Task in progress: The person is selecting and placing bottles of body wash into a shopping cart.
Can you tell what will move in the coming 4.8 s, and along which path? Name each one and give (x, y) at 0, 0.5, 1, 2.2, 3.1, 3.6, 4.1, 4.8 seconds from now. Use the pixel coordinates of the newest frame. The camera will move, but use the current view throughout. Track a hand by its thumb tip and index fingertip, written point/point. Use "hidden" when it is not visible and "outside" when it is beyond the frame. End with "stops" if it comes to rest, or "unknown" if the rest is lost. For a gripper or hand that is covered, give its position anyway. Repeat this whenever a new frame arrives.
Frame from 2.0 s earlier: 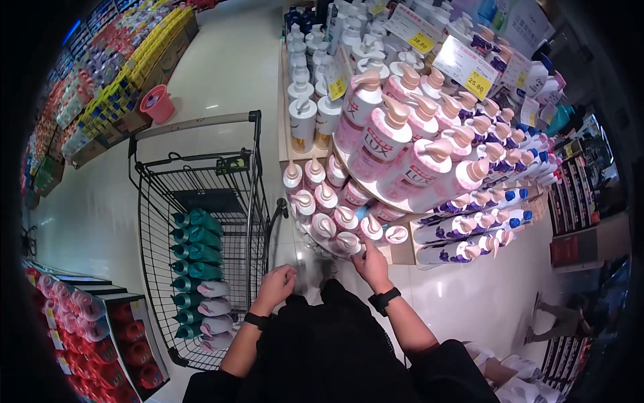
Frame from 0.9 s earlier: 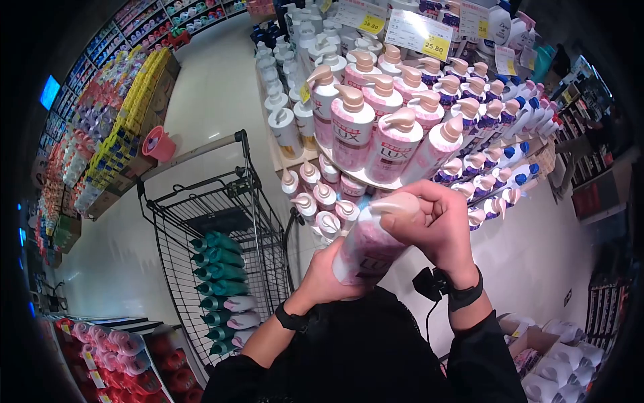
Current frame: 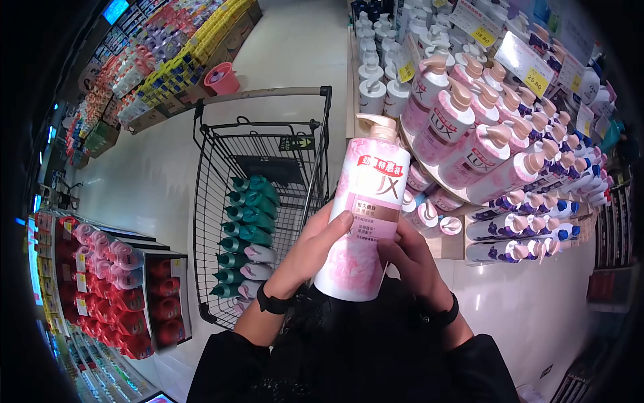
pink LUX body wash pump bottle: (362, 215) (346, 232) (366, 225) (352, 265) (351, 266) (348, 264) (346, 260) (173, 237)
left hand: (347, 210)/(364, 198) (327, 231)/(344, 214) (366, 244)/(370, 211) (339, 281)/(354, 240) (321, 255)/(359, 235) (321, 239)/(359, 234) (321, 232)/(357, 226) (158, 270)/(170, 199)
right hand: (379, 238)/(371, 218) (365, 254)/(355, 233) (386, 252)/(378, 229) (355, 328)/(357, 287) (358, 323)/(355, 288) (362, 313)/(359, 286) (363, 303)/(357, 284) (204, 342)/(192, 246)

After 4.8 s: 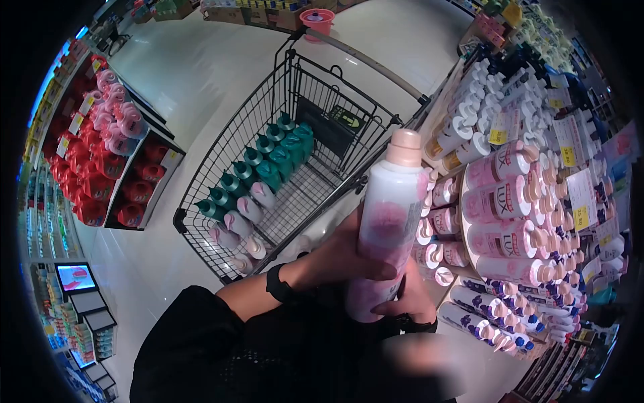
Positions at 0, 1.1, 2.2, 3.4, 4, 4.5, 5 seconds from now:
pink LUX body wash pump bottle: (385, 234) (316, 281) (309, 288) hidden (343, 260) stops
pink LUX body wash pump bottle: hidden hidden hidden (405, 239) (423, 234) (417, 242) (462, 272)
left hand: (392, 264)/(394, 204) (323, 281)/(309, 265) (278, 308)/(266, 307) (320, 241)/(313, 230) (355, 244)/(353, 230) (367, 245)/(366, 238) (426, 292)/(439, 262)
right hand: (372, 311)/(375, 237) (322, 274)/(328, 262) (314, 289)/(321, 280) (376, 258)/(381, 264) (421, 237)/(433, 233) (414, 241)/(425, 240) (485, 269)/(489, 269)

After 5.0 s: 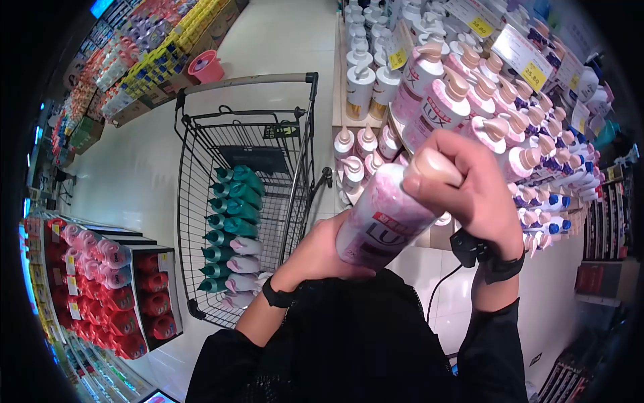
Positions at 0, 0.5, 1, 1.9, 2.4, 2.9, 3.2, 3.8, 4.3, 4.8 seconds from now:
pink LUX body wash pump bottle: (390, 214) (349, 211) (351, 207) (357, 196) (355, 202) (355, 203) (357, 202) (283, 214) (372, 220) (375, 233)
left hand: (370, 273)/(369, 220) (350, 258)/(356, 228) (345, 228)/(356, 218) (328, 208)/(356, 207) (328, 211)/(353, 211) (327, 213)/(353, 213) (329, 212)/(355, 212) (269, 224)/(311, 188) (362, 238)/(376, 189) (386, 257)/(369, 200)
right hand: (409, 182)/(428, 177) (374, 276)/(361, 259) (352, 291)/(346, 261) (358, 282)/(349, 252) (356, 281)/(349, 254) (355, 282)/(348, 256) (356, 281)/(350, 256) (323, 289)/(349, 251) (388, 291)/(380, 254) (393, 313)/(385, 273)

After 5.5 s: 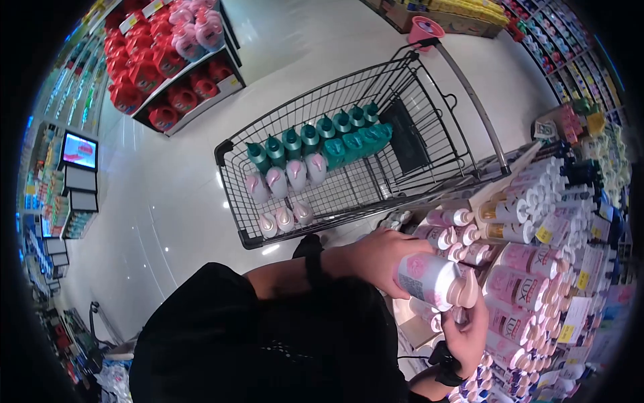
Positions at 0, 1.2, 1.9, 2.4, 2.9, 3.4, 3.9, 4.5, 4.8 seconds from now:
pink LUX body wash pump bottle: (431, 278) (322, 215) (332, 210) (337, 211) (328, 223) (334, 217) (326, 217) (327, 233) (331, 220)
left hand: (405, 294)/(428, 258) (286, 222)/(282, 209) (321, 226)/(325, 192) (348, 222)/(341, 192) (337, 234)/(327, 204) (341, 228)/(337, 198) (279, 207)/(280, 199) (232, 239)/(221, 230) (243, 229)/(225, 221)
right hand: (442, 308)/(462, 276) (329, 215)/(344, 208) (345, 211)/(331, 204) (345, 195)/(351, 195) (328, 221)/(352, 224) (341, 216)/(361, 220) (329, 216)/(349, 217) (324, 237)/(337, 231) (338, 224)/(340, 220)

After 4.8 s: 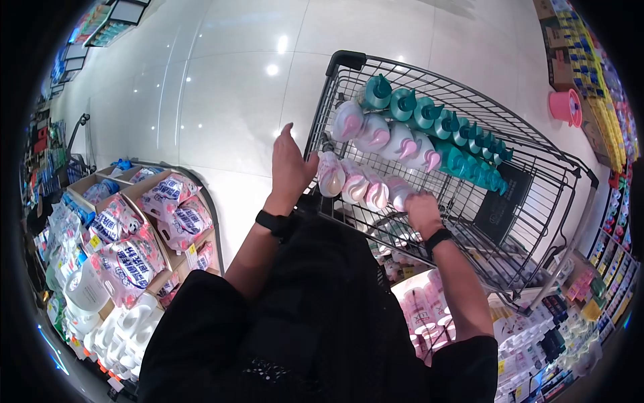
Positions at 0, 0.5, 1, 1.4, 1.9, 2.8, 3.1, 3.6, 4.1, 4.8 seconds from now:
pink LUX body wash pump bottle: (401, 193) (409, 194) (397, 189) (397, 199) (420, 177) stops
pink LUX body wash pump bottle: hidden hidden hidden hidden hidden (489, 303) (490, 307) (492, 318) (487, 313) outside
left hand: (312, 149)/(293, 123) (314, 156)/(301, 137) (303, 149)/(292, 134) (314, 154)/(303, 139) (310, 148)/(295, 129) (464, 291)/(473, 286) (475, 297)/(494, 288) (477, 311)/(497, 307) (473, 306)/(492, 299) outside/(504, 386)
right hand: (407, 208)/(411, 204) (411, 201)/(424, 200) (397, 192)/(405, 204) (390, 206)/(397, 211) (433, 189)/(430, 195) (421, 332)/(416, 333) (414, 344)/(409, 341) (411, 353)/(406, 350) (412, 345)/(408, 342) (437, 375)/(458, 353)

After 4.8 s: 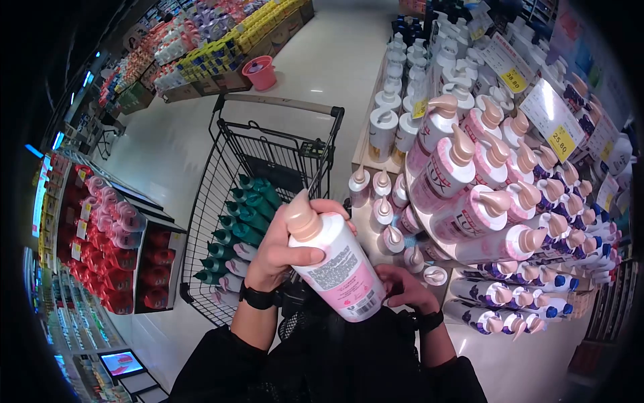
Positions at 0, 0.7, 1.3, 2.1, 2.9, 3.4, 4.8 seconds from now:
pink LUX body wash pump bottle: (333, 262) (292, 273) (352, 312) (266, 314) (214, 334) (192, 322) (227, 289)
left hand: (320, 258)/(343, 211) (306, 302)/(309, 246) (355, 325)/(358, 278) (260, 290)/(304, 262) (209, 305)/(256, 285) (197, 307)/(220, 290) (223, 301)/(222, 299)
right hand: (385, 304)/(367, 270) (297, 336)/(301, 296) (355, 369)/(344, 316) (287, 353)/(307, 311) (256, 366)/(267, 331) (236, 356)/(242, 321) (243, 280)/(245, 267)

